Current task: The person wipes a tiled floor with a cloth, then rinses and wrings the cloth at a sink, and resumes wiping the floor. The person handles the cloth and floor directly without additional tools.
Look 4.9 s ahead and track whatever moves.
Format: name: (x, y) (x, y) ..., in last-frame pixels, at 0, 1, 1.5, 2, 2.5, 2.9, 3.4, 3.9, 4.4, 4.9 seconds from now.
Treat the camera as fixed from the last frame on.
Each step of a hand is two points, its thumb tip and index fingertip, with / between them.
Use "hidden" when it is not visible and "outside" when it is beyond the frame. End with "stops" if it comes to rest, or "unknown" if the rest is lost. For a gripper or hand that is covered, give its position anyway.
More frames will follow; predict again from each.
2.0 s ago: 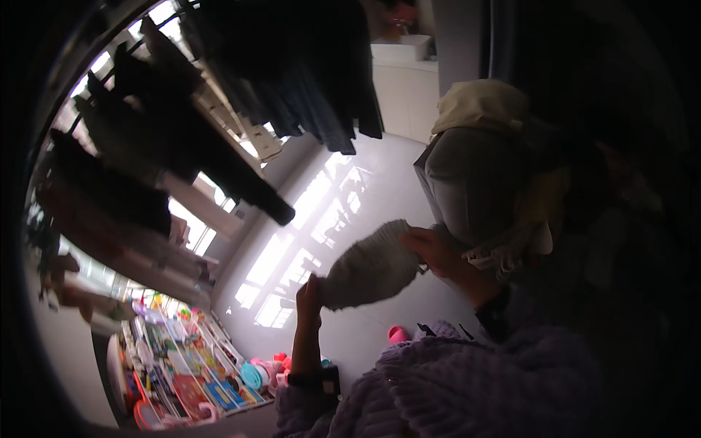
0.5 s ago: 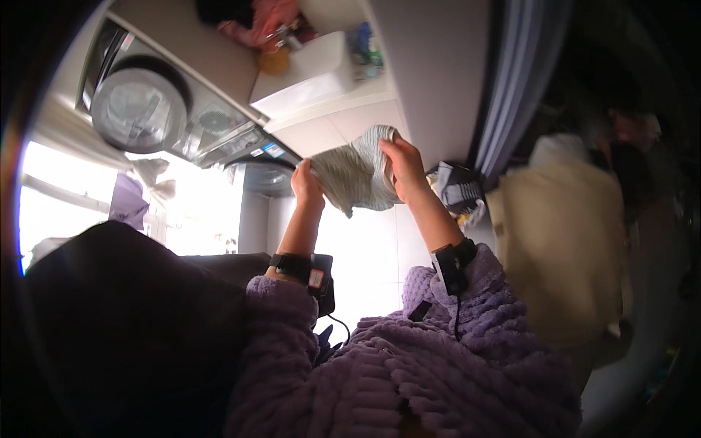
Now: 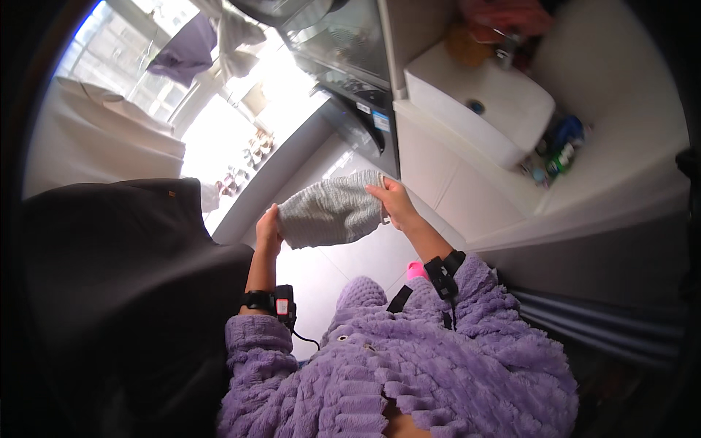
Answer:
gray and white striped cloth: (332, 210) (304, 185) (305, 184) (319, 212) (280, 222) (275, 229) (273, 230) (291, 263) (246, 273) (306, 226)
left hand: (272, 206)/(281, 208) (256, 211)/(266, 218) (263, 210)/(271, 217) (290, 238)/(293, 243) (266, 268)/(270, 271) (279, 266)/(281, 269) (271, 282)/(271, 288) (295, 307)/(275, 312) (299, 305)/(279, 312) (300, 306)/(280, 315)
right hand: (367, 187)/(363, 182) (336, 153)/(335, 157) (337, 156)/(338, 161) (348, 189)/(351, 192) (283, 188)/(287, 187) (272, 238)/(274, 225) (277, 240)/(270, 232) (302, 265)/(290, 269) (250, 282)/(241, 277) (310, 230)/(308, 218)

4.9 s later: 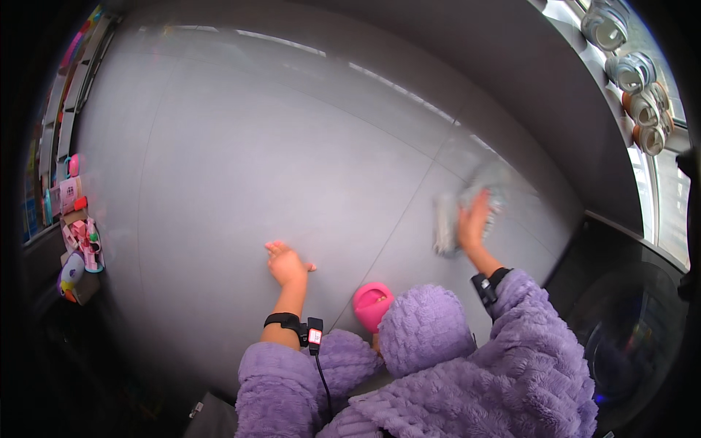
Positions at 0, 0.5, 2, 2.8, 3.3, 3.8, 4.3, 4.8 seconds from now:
gray and white striped cloth: (467, 210) (393, 105) (553, 206) (567, 214) (563, 225) (558, 210) (552, 234) (489, 314)
left hand: (312, 269)/(273, 244) (306, 272)/(268, 246) (375, 211)/(383, 165) (372, 212)/(379, 161) (371, 213)/(377, 161) (368, 215)/(376, 164) stops
right hand: (459, 207)/(479, 191) (379, 94)/(387, 70) (553, 193)/(567, 196) (565, 210)/(575, 202) (563, 223)/(573, 223) (539, 186)/(557, 183) (545, 222)/(558, 222) (482, 310)/(501, 309)

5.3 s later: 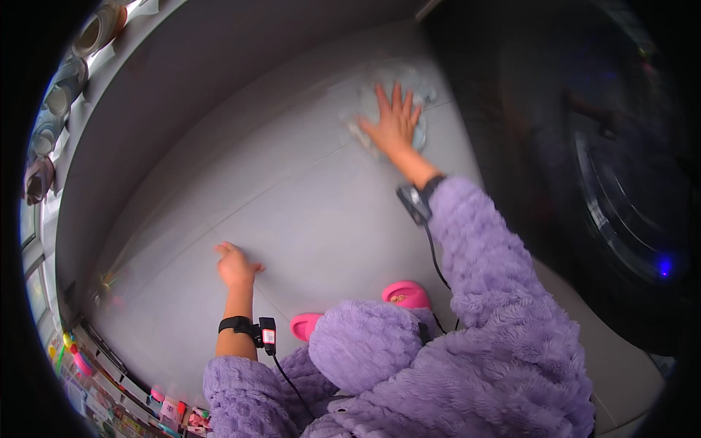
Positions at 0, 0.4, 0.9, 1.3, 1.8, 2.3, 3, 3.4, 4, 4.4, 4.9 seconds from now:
gray and white striped cloth: (390, 111) (319, 203) (379, 39) (262, 130) (289, 157) (213, 200) (300, 195) (242, 149) (416, 110) (453, 230) (427, 216)
left hand: (257, 270)/(221, 243) (260, 273)/(222, 245) (265, 270)/(227, 246) (266, 272)/(227, 246) (269, 271)/(231, 246) (269, 273)/(232, 248) (273, 275)/(235, 252) (266, 279)/(226, 252) (260, 281)/(223, 253) (256, 277)/(214, 251) (252, 275)/(213, 251)
right hand: (361, 119)/(380, 86) (336, 233)/(314, 213) (367, 29)/(383, 23) (333, 118)/(316, 87) (330, 192)/(311, 169) (209, 226)/(192, 218) (302, 221)/(289, 186) (239, 165)/(222, 153) (410, 95)/(424, 76) (452, 223)/(467, 211) (416, 210)/(440, 204)

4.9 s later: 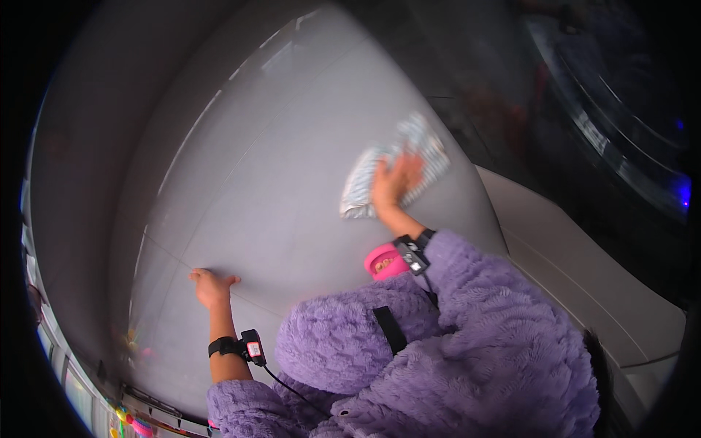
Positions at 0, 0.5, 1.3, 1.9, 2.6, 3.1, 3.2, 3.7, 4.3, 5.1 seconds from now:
gray and white striped cloth: (394, 166) (361, 167) (189, 183) (186, 183) (182, 221) (232, 349) (233, 351) (155, 180) (231, 321) (263, 323)
left hand: (236, 282)/(192, 272) (239, 279)/(201, 275) (253, 388)/(244, 387) (303, 361)/(294, 365) (295, 331)/(275, 344) (295, 331)/(276, 344) (295, 332)/(275, 345) (298, 336)/(277, 350) (297, 348)/(282, 357) (227, 370)/(225, 364)
right hand: (379, 163)/(404, 149) (349, 183)/(335, 158) (191, 202)/(171, 192) (186, 197)/(167, 190) (181, 228)/(164, 226) (236, 348)/(234, 358) (235, 351)/(237, 362) (150, 197)/(137, 180) (239, 301)/(224, 316) (281, 322)/(268, 334)

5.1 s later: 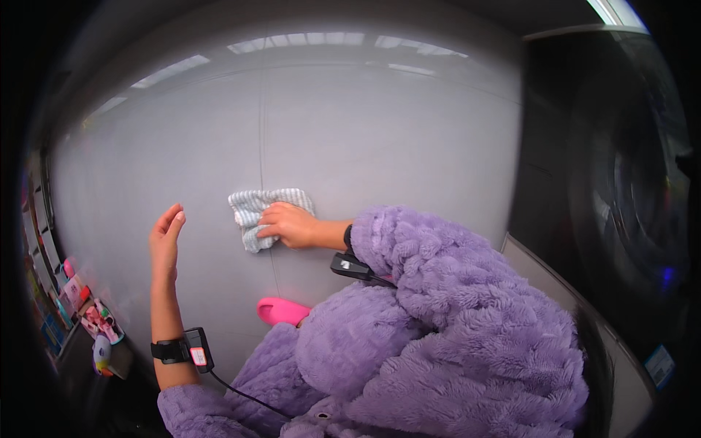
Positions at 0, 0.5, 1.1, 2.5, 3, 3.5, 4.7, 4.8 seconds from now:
gray and white striped cloth: (267, 216) (493, 238) (277, 170) (240, 209) (274, 243) (308, 205) (381, 165) (381, 163)
left hand: (179, 214)/(177, 207) (189, 196)/(188, 188) (189, 204)/(188, 196) (198, 308)/(198, 296) (191, 305)/(189, 290) (182, 303)/(180, 286) (326, 179)/(310, 133) (323, 181)/(307, 135)
right hand: (284, 232)/(260, 230) (483, 241)/(498, 226) (282, 188)/(258, 171) (253, 230)/(237, 222) (280, 244)/(280, 249) (323, 211)/(324, 212) (394, 210)/(378, 191) (391, 209)/(374, 190)

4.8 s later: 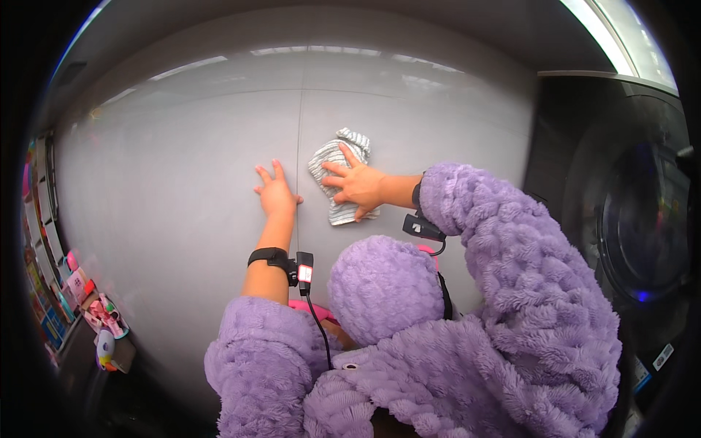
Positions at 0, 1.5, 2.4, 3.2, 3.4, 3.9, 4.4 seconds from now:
gray and white striped cloth: (343, 175) (463, 252) (435, 222) (457, 263) (452, 276) (457, 188) (456, 174)
left hand: (295, 203)/(273, 162) (281, 210)/(259, 170) (284, 213)/(261, 171) (268, 213)/(245, 172) (263, 209)/(241, 168) (297, 199)/(290, 152) (297, 207)/(291, 158)
right hand: (361, 218)/(341, 202) (456, 260)/(450, 250) (430, 235)/(419, 230) (448, 271)/(444, 262) (443, 283)/(442, 273) (463, 191)/(461, 173) (443, 189)/(454, 164)

